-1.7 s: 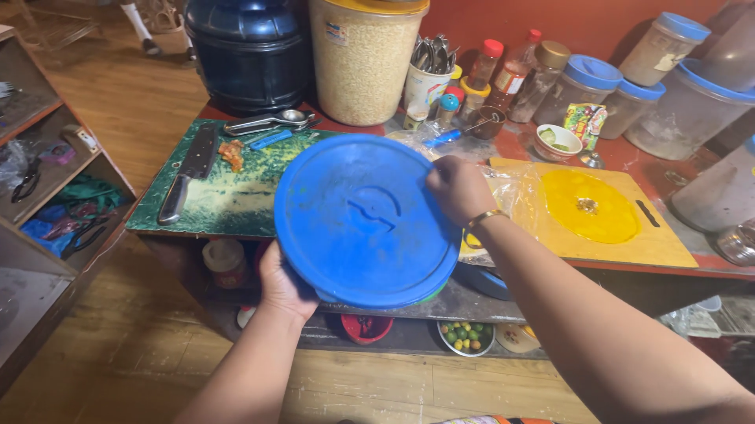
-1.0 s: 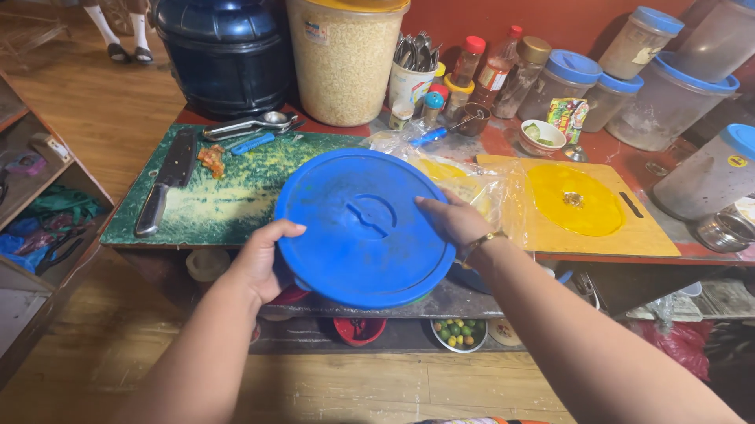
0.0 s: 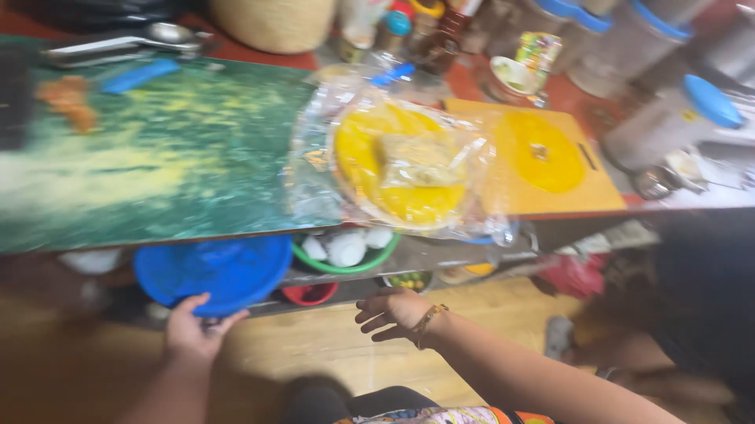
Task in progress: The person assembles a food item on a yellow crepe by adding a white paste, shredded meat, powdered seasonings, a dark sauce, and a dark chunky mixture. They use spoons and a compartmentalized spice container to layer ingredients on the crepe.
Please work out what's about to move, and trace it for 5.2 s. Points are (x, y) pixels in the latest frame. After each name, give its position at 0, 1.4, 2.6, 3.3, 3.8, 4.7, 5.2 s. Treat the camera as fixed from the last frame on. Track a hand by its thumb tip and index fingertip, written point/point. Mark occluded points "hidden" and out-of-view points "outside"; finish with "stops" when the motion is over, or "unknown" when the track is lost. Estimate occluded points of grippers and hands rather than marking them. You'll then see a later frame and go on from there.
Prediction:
small steel cup of dark sauce: (652, 183) (652, 183) (683, 200) (647, 162) (600, 144) (533, 135) (532, 135)
small metal spoon: hidden hidden (727, 196) (713, 162) (656, 139) (573, 132) (572, 132)
left hand: (205, 295)/(208, 283) (682, 239)/(666, 224) (725, 212)/(703, 177) (695, 178)/(685, 136) (645, 158)/(630, 113) (572, 147)/(554, 102) (570, 148)/(552, 102)
right hand: (363, 304)/(361, 305) (722, 215)/(724, 217) (733, 198)/(737, 193) (727, 164)/(728, 162) (671, 145)/(670, 141) (587, 136)/(583, 131) (586, 137)/(582, 133)

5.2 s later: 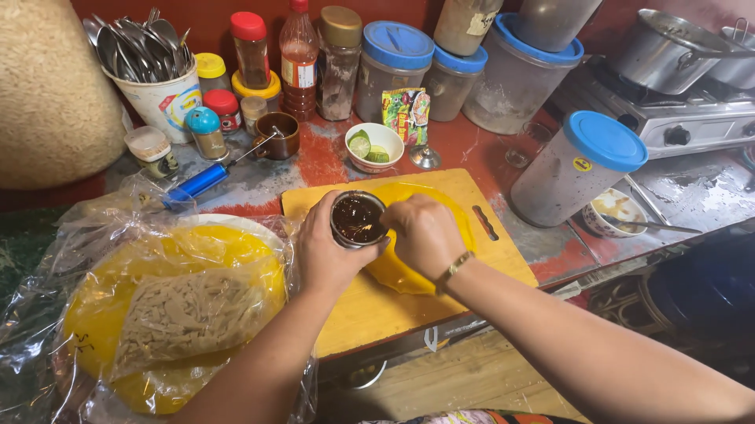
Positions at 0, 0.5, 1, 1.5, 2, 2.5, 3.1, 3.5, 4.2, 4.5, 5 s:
left hand: (382, 242)/(339, 193) (387, 241)/(346, 193) (395, 238)/(351, 191) (394, 233)/(351, 191) (392, 239)/(349, 194) (384, 244)/(342, 197) stops
right hand: (395, 226)/(385, 224) (400, 218)/(388, 216) (391, 217)/(384, 209) (388, 202)/(380, 193) (400, 215)/(391, 210) (390, 235)/(375, 227) (376, 225)/(369, 218) (388, 233)/(379, 227) (378, 209)/(370, 203) (386, 220)/(381, 218) (385, 233)/(385, 225)

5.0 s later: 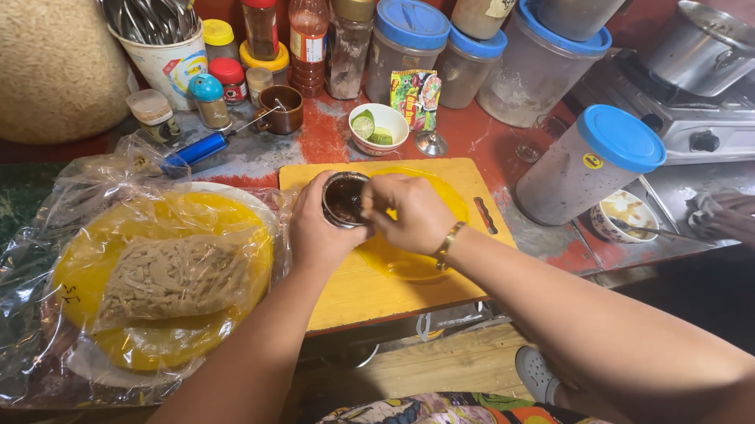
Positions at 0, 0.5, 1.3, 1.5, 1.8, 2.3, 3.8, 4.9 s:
right hand: (372, 211)/(373, 202) (364, 203)/(362, 195) (366, 215)/(360, 203) (378, 203)/(364, 189) (393, 207)/(381, 204) (370, 191)/(367, 190) (377, 196)/(375, 190) (366, 207)/(358, 203)

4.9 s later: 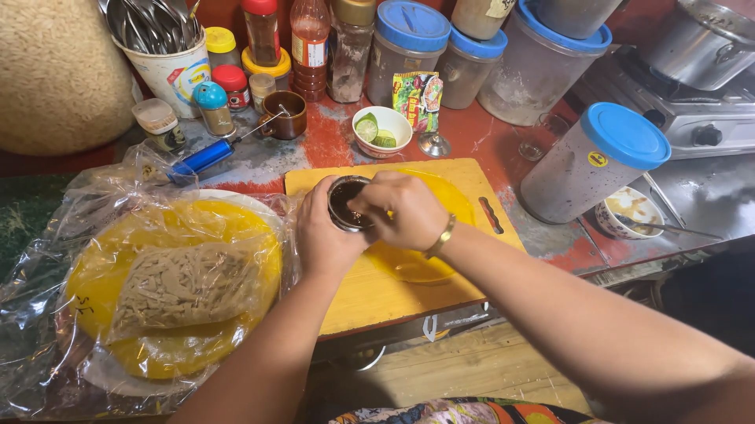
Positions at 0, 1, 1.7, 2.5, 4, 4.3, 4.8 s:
small steel cup of dark sauce: (352, 204) (357, 204) (352, 200) (360, 198) (371, 198) (372, 197) (375, 194)
small metal spoon: (357, 212) (376, 202) (367, 188) (385, 186) (394, 200) (397, 190) (406, 191)
left hand: (378, 222)/(336, 178) (380, 226)/(337, 181) (375, 222)/(333, 176) (379, 223)/(340, 168) (389, 222)/(358, 169) (391, 222)/(359, 168) (395, 221)/(364, 167)
right hand: (371, 211)/(362, 207) (387, 201)/(385, 200) (373, 188)/(377, 185) (403, 198)/(402, 194) (409, 198)/(413, 198) (420, 187)/(425, 185) (430, 178)/(431, 182)

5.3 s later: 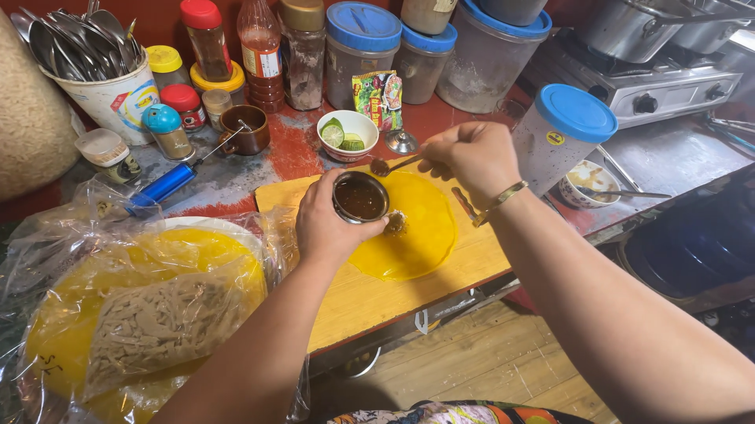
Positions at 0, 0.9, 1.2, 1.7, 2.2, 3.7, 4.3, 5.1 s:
small steel cup of dark sauce: (360, 198) (342, 199) (343, 198) (347, 200) (359, 204) (345, 199) (345, 197) (351, 203)
small metal spoon: (399, 164) (427, 196) (431, 188) (422, 204) (391, 197) (425, 194) (431, 185) (420, 198)
left hand: (382, 221)/(343, 174) (365, 220)/(322, 175) (366, 220)/(325, 175) (368, 222)/(327, 175) (380, 226)/(342, 179) (368, 218)/(328, 175) (367, 217)/(328, 176) (373, 224)/(331, 179)
right hand: (430, 147)/(431, 151) (452, 208)/(455, 208) (451, 209)/(458, 209) (443, 217)/(448, 217) (419, 206)/(422, 205) (447, 200)/(447, 199) (449, 209)/(446, 204) (442, 212)/(441, 210)

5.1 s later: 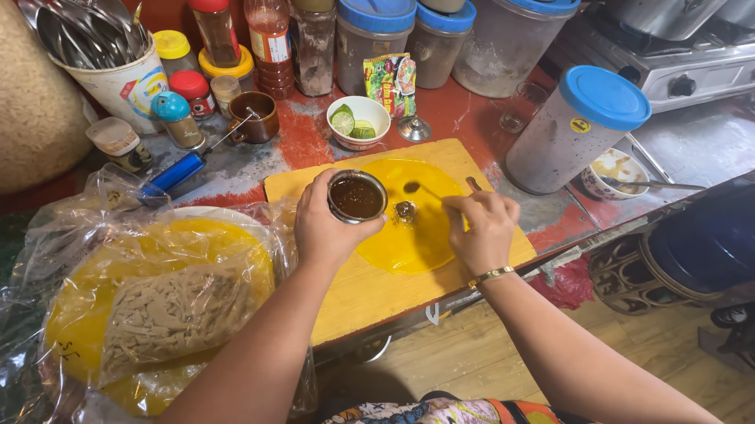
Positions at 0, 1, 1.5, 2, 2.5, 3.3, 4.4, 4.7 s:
small steel cup of dark sauce: (356, 197) (363, 198) (404, 173) (392, 153) (313, 72) (307, 94) (352, 90) (352, 90)
small metal spoon: (428, 192) (437, 190) (439, 163) (406, 133) (321, 58) (314, 81) (363, 75) (363, 75)
tall blue-lidded jar with yellow sticker: (574, 130) (574, 130) (574, 130) (574, 130) (574, 130) (574, 130) (558, 126) (522, 122)
left hand: (379, 218)/(336, 173) (386, 218)/(343, 174) (421, 196)/(377, 154) (408, 170)/(362, 138) (333, 87)/(287, 66) (331, 100)/(279, 87) (489, 137)/(490, 148) (447, 128)/(467, 124)
right hand: (452, 207)/(450, 204) (456, 203)/(458, 200) (453, 159)/(451, 162) (402, 142)/(399, 111) (397, 126)/(396, 111) (437, 144)/(438, 133) (614, 106)/(634, 58) (591, 90)/(569, 44)

